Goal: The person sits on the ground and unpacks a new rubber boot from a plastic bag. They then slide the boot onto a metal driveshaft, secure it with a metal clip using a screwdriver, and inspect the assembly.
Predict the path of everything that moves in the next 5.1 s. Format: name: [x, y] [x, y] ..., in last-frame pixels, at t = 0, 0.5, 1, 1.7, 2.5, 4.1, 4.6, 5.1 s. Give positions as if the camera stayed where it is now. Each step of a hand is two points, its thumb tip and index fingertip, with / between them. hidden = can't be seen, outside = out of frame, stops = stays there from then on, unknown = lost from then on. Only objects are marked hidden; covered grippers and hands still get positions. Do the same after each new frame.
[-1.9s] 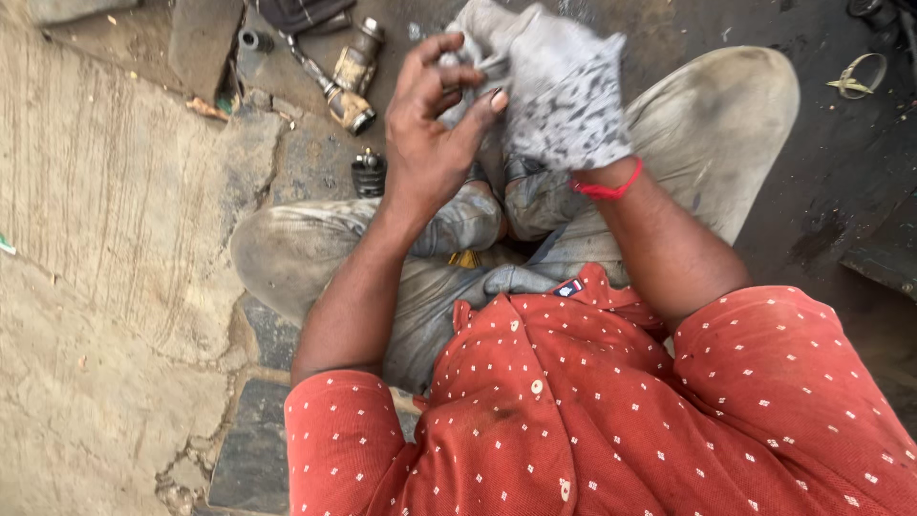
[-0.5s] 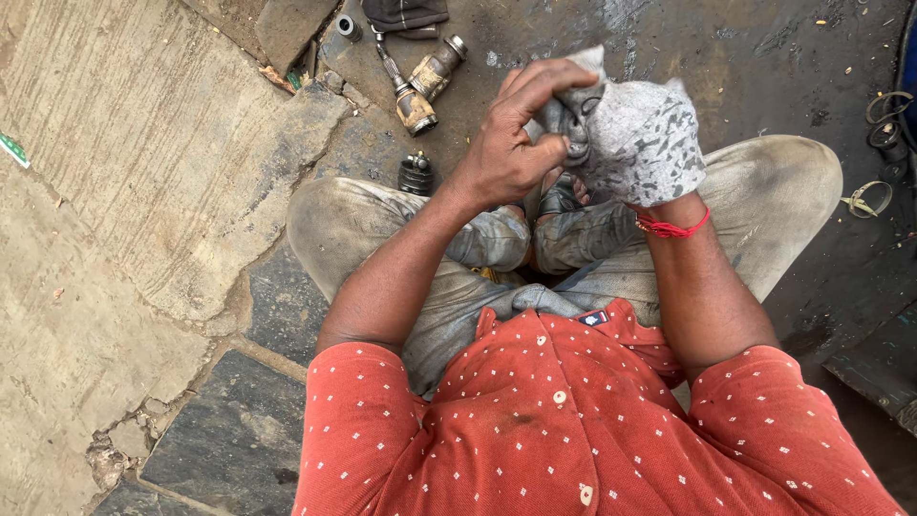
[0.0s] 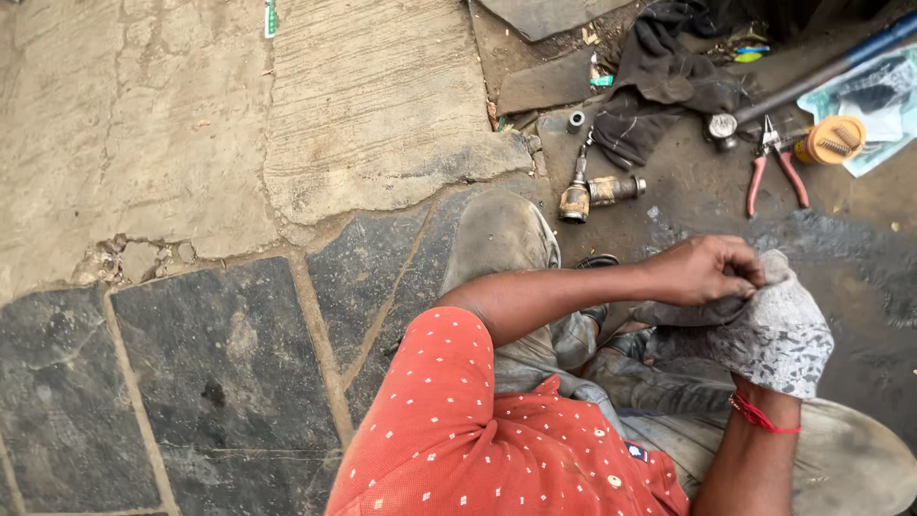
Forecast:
grey patterned rag: [767, 327] [789, 311] [798, 295] [799, 258] [821, 276] [749, 227] [669, 251] [679, 268]
green and clear plastic bag: [867, 103] [867, 103] hidden hidden hidden hidden hidden outside
left hand: [748, 294]/[756, 280] [760, 304]/[781, 277] [750, 276]/[756, 256] [737, 201]/[728, 193] [491, 202]/[491, 202] [717, 225]/[705, 219] [690, 261]/[685, 254] [681, 295]/[708, 228]
right hand: [719, 292]/[741, 285] [747, 288]/[767, 287] [741, 286]/[773, 274] [792, 244]/[784, 222] [858, 243]/[844, 235] [819, 220]/[811, 222] unknown

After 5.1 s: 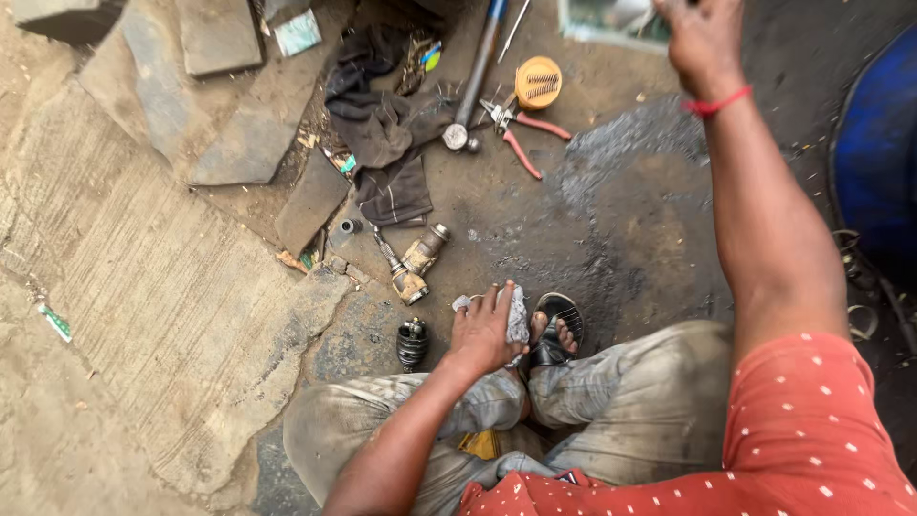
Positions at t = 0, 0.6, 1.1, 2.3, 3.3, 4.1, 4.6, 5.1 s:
green and clear plastic bag: [616, 20] [488, 382] outside outside [485, 356] [466, 294] [439, 286] [454, 293]
black ribbed rubber boot: hidden outside hidden hidden outside outside [538, 276] [550, 269]
white grease sachet: hidden [529, 380] hidden hidden hidden hidden [441, 309] [453, 317]
black ring band: hidden hidden hidden hidden hidden [487, 301] [462, 279] [476, 297]
left hand: [524, 351]/[507, 277] [433, 412]/[429, 367] outside outside [503, 402]/[439, 341] [465, 329]/[450, 296] [425, 307]/[423, 283] [431, 311]/[434, 289]
right hand: outside [544, 365]/[539, 352] outside [400, 447]/[395, 420] [535, 316]/[558, 283] [532, 313]/[525, 301] [551, 229]/[556, 222] unknown

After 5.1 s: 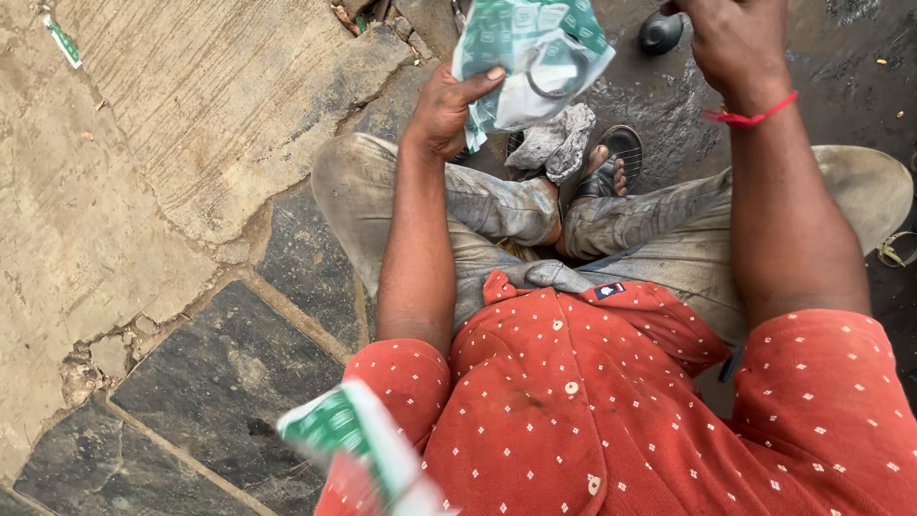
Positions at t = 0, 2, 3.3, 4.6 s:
green and clear plastic bag: [530, 60] [520, 42] outside [565, 107]
white grease sachet: [519, 103] hidden outside outside
black ring band: [556, 69] hidden [624, 66] hidden
small metal clip ring: hidden [497, 87] [493, 76] [560, 104]
large thin metal clamp ring: hidden [500, 75] [497, 65] [563, 100]
left hand: [501, 76]/[506, 57] [454, 50]/[486, 41] [473, 55]/[482, 43] [546, 74]/[555, 55]

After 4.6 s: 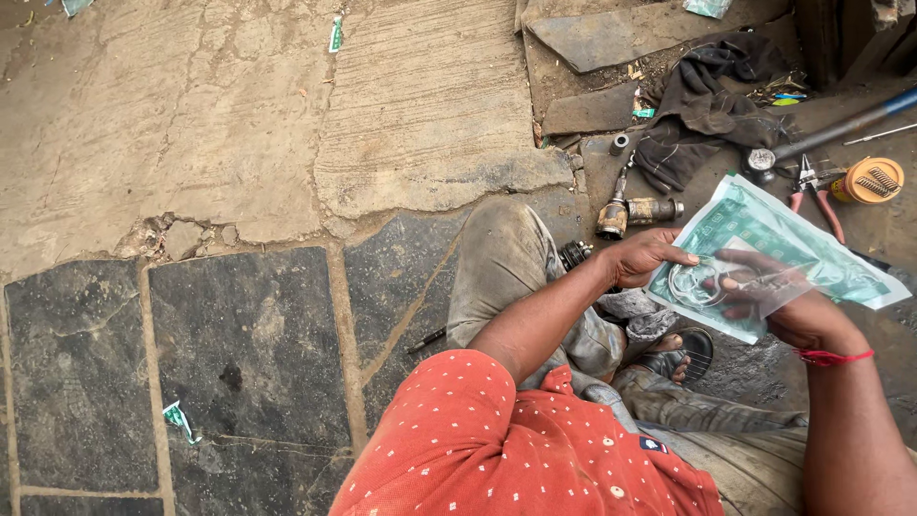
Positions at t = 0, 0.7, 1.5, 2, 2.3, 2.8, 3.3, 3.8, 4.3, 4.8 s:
green and clear plastic bag: [759, 258] [803, 242] [740, 241] [744, 248] stops
metal driveshaft: [573, 257] [573, 257] hidden hidden hidden [577, 299] [548, 176] [584, 88] [766, 233] [729, 258]
small metal clip ring: [692, 284] [689, 290] [724, 312] [676, 345] [687, 329] [724, 346] [718, 287] [764, 255] outside [873, 239]
large thin metal clamp ring: [696, 282] [693, 291] [717, 323] hidden hidden hidden hidden hidden hidden hidden
left hand: [695, 257]/[709, 250] [671, 245]/[683, 250] [618, 268]/[594, 226] [589, 275]/[571, 240] [581, 296]/[572, 252] [560, 263]/[536, 241] [544, 201]/[541, 208] [504, 26]/[526, 43] [597, 198]/[609, 204] [637, 256]/[638, 260]
right hand: [725, 284]/[719, 258] [677, 284]/[685, 265] [727, 311]/[720, 306] [682, 343]/[677, 340] [694, 329]/[687, 323] [728, 345]/[719, 333] [721, 292]/[709, 284] [769, 245]/[759, 241] outside [889, 237]/[866, 223]

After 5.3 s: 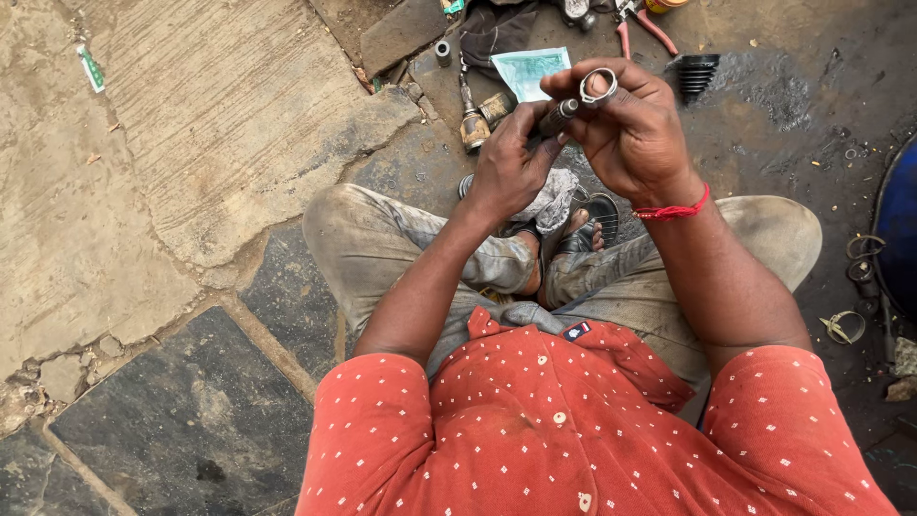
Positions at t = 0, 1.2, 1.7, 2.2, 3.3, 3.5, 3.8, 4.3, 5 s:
black ribbed rubber boot: [695, 75] [695, 75] hidden hidden [537, 186] [548, 189] [529, 227] [558, 182] [534, 265]
metal driveshaft: [533, 140] [478, 131] [483, 146] [539, 138] [539, 165] [539, 167] [529, 174] [541, 171] [524, 203]
left hand: [567, 140]/[556, 104] [496, 121]/[487, 116] [474, 147]/[459, 160] [562, 127]/[543, 140] [623, 121]/[602, 139] [631, 132]/[606, 145] [626, 171]/[604, 171] [641, 138]/[620, 139] [624, 190]/[606, 171]
right hand: [607, 76]/[590, 64] [715, 85]/[718, 87] unknown

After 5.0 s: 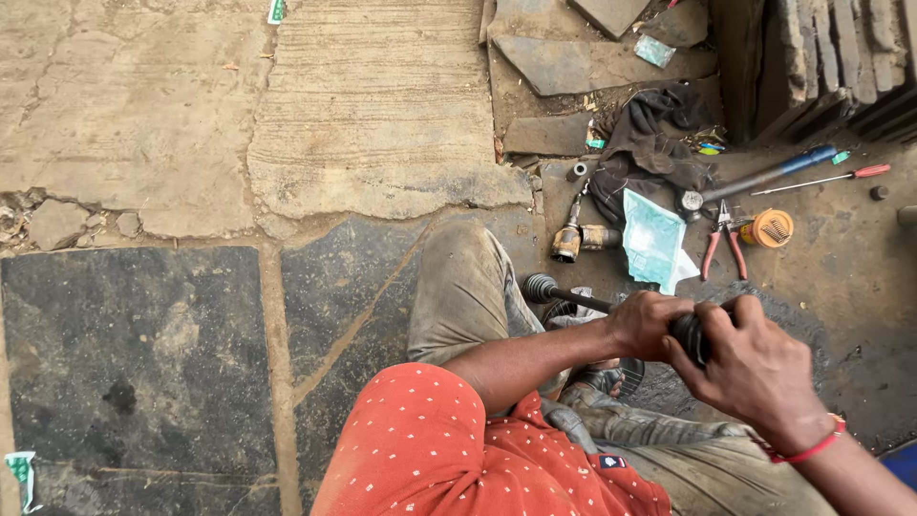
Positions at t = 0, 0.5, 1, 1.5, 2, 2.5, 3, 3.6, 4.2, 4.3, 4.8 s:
black ribbed rubber boot: [695, 337] [717, 324] [712, 285] [742, 272] [754, 273] [761, 272] [743, 262] [679, 233] [713, 172] [723, 172] [784, 186]
metal driveshaft: [602, 305] [597, 306] [631, 281] [628, 283] [656, 280] [654, 282] [656, 276] [621, 276] [700, 306] [698, 311] [679, 299]
small metal clip ring: hidden hidden hidden hidden [699, 281] [701, 281] [698, 272] [710, 253] [727, 226] [734, 225] [744, 244]
left hand: [697, 346]/[690, 322] [690, 347]/[677, 316] [711, 315]/[699, 272] [688, 309]/[718, 258] [698, 299]/[705, 273] [712, 301]/[718, 280] [713, 290]/[720, 257] [655, 265]/[665, 248] [704, 208]/[734, 225] [714, 203]/[744, 225] [722, 218]/[742, 220]
right hand: [673, 351]/[705, 314] [688, 341]/[714, 285] [678, 281]/[721, 249] [735, 264]/[754, 242] [755, 258]/[773, 243] [752, 282]/[773, 239] [746, 243]/[761, 234] [725, 266]/[724, 236] [692, 280]/[738, 221] [716, 277]/[788, 222] [736, 248]/[770, 225]

